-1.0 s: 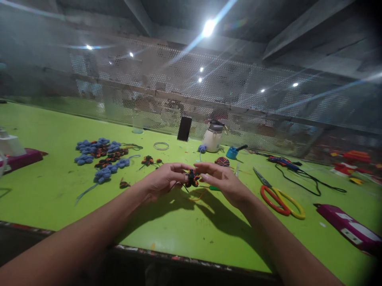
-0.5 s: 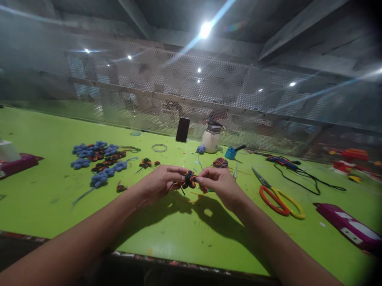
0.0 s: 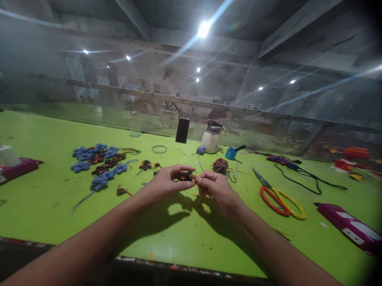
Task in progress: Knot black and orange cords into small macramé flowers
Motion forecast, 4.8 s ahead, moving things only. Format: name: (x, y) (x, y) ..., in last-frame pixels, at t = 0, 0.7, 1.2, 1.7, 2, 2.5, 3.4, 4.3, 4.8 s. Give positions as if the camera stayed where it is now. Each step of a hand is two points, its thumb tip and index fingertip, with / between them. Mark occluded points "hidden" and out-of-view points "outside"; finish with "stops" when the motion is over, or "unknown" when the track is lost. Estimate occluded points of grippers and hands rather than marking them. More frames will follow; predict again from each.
left hand: (194, 185)/(195, 172) (192, 186)/(193, 176) (188, 187)/(191, 179) (190, 187)/(191, 181) (190, 190)/(195, 178) (187, 192)/(195, 174) (189, 183)/(192, 172) (185, 170)/(190, 173) (189, 180)/(189, 186)
right hand: (195, 179)/(199, 185) (194, 181)/(194, 179) (191, 187)/(193, 193) (190, 188)/(191, 186) (196, 185)/(190, 174) (190, 187)/(188, 175) (191, 187)/(193, 184) (193, 187)/(191, 178) (196, 181)/(196, 176)

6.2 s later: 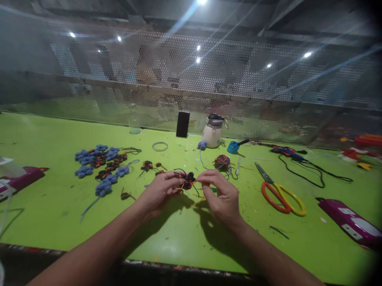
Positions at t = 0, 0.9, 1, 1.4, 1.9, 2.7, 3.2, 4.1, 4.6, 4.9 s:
black and orange cord flower: (188, 181) (195, 192) (192, 191) (186, 183) (192, 190) (191, 193) (186, 182) (187, 185) (187, 179) (184, 171)
left hand: (187, 180)/(187, 177) (193, 187)/(193, 190) (191, 185)/(191, 187) (186, 178)/(186, 178) (191, 186)/(191, 187) (192, 191)/(188, 191) (185, 180)/(183, 177) unknown
right hand: (205, 184)/(196, 182) (198, 181)/(198, 184) (197, 184)/(197, 185) (196, 189)/(194, 189) (206, 173)/(206, 175) (195, 184)/(194, 187) (198, 187)/(198, 192) (193, 200)/(190, 202) (240, 196)/(238, 199) (272, 175)/(273, 182)

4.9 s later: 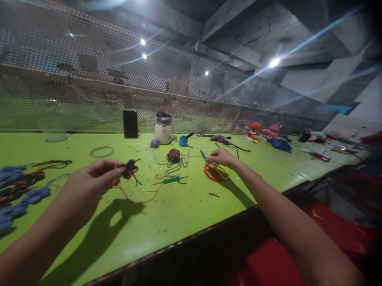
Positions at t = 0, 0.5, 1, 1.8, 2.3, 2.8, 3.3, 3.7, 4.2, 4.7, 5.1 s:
black and orange cord flower: (129, 169) (134, 166) (129, 170) (137, 179) (138, 181) (139, 181) (140, 182) (141, 183) (140, 178) (141, 181) (142, 182)
green-handled crochet hook: (171, 180) (178, 174) (186, 166) (162, 177) (147, 184) (145, 185) (147, 185) (147, 183) (148, 180) (148, 184) (149, 185)
left hand: (126, 169)/(125, 167) (134, 165)/(131, 164) (129, 169)/(127, 170) (136, 176)/(136, 178) (138, 178)/(137, 181) (138, 178)/(137, 181) (139, 179)/(138, 181) (140, 179)/(140, 182) (139, 177)/(138, 179) (139, 179)/(138, 181) (139, 181)/(139, 183)
right hand: (208, 157)/(210, 162) (172, 182)/(170, 183) (186, 170)/(185, 173) (159, 184)/(143, 179) (156, 185)/(144, 182) (157, 186)/(146, 184) (160, 188)/(149, 186) (162, 189)/(150, 187) (160, 183)/(148, 182) (160, 186)/(149, 186) (162, 187)/(150, 189)

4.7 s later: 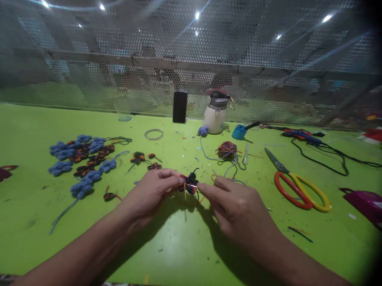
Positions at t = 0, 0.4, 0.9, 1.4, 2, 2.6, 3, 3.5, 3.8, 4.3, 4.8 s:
right hand: (213, 196)/(198, 190) (217, 200)/(200, 195) (216, 200)/(201, 195) (211, 196)/(198, 195) (209, 194)/(198, 193) (214, 194)/(202, 195) (218, 195)/(205, 195) (220, 198)/(205, 197) (221, 200)/(208, 198) (218, 198)/(209, 199) (220, 200)/(214, 204)

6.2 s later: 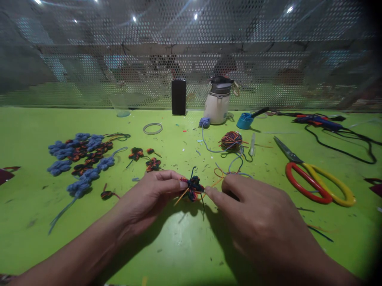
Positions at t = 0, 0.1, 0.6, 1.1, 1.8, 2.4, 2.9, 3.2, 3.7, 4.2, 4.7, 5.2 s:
black and orange cord flower: (194, 188) (195, 189) (194, 190) (193, 189) (194, 187) (191, 177) (192, 178) (193, 179) (192, 176) (190, 178) (191, 180) (185, 175)
green-handled crochet hook: hidden hidden hidden hidden hidden (220, 193) (223, 194) (222, 196) (208, 191) (204, 194) (200, 207) (192, 206)
left hand: (191, 186)/(189, 184) (191, 187)/(189, 184) (193, 189)/(189, 186) (192, 186)/(188, 185) (193, 184)/(189, 184) (185, 180)/(183, 176) (187, 180)/(184, 176) (190, 174)/(190, 178) (195, 181)/(192, 176) (188, 178)/(187, 178) (188, 180)/(184, 181) (184, 173)/(179, 175)
right hand: (222, 199)/(214, 202) (220, 199)/(214, 202) (227, 205)/(210, 204) (225, 204)/(213, 203) (224, 201)/(214, 204) (210, 188)/(199, 191) (208, 189)/(194, 187) (209, 189)/(200, 195) (197, 188)/(202, 195) (193, 195)/(192, 178) (186, 196)/(184, 197) (201, 192)/(200, 204)

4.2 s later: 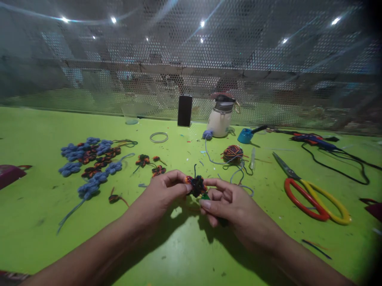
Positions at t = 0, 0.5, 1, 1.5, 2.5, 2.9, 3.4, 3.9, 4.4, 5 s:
black and orange cord flower: (196, 186) (197, 188) (192, 183) (200, 193) (201, 194) (194, 184) (192, 182) (189, 180) stops
green-handled crochet hook: (208, 201) (205, 213) (197, 211) (202, 227) (196, 233) (200, 218) (205, 199) (224, 202) (220, 200) (217, 198)
left hand: (195, 186)/(193, 186) (195, 187)/(191, 188) (191, 181)/(186, 183) (202, 192)/(194, 195) (202, 192)/(196, 197) (196, 182)/(192, 188) (193, 179)/(190, 184) (188, 178)/(189, 180) (187, 178)/(187, 180) (188, 178)/(186, 184)
right hand: (199, 201)/(197, 186) (193, 202)/(190, 203) (206, 199)/(204, 211) (207, 192)/(209, 201) (212, 187)/(214, 195) (199, 191)/(201, 203) (206, 190)/(207, 198) (212, 196)/(211, 198) (215, 198)/(211, 203) (208, 195)/(211, 200)

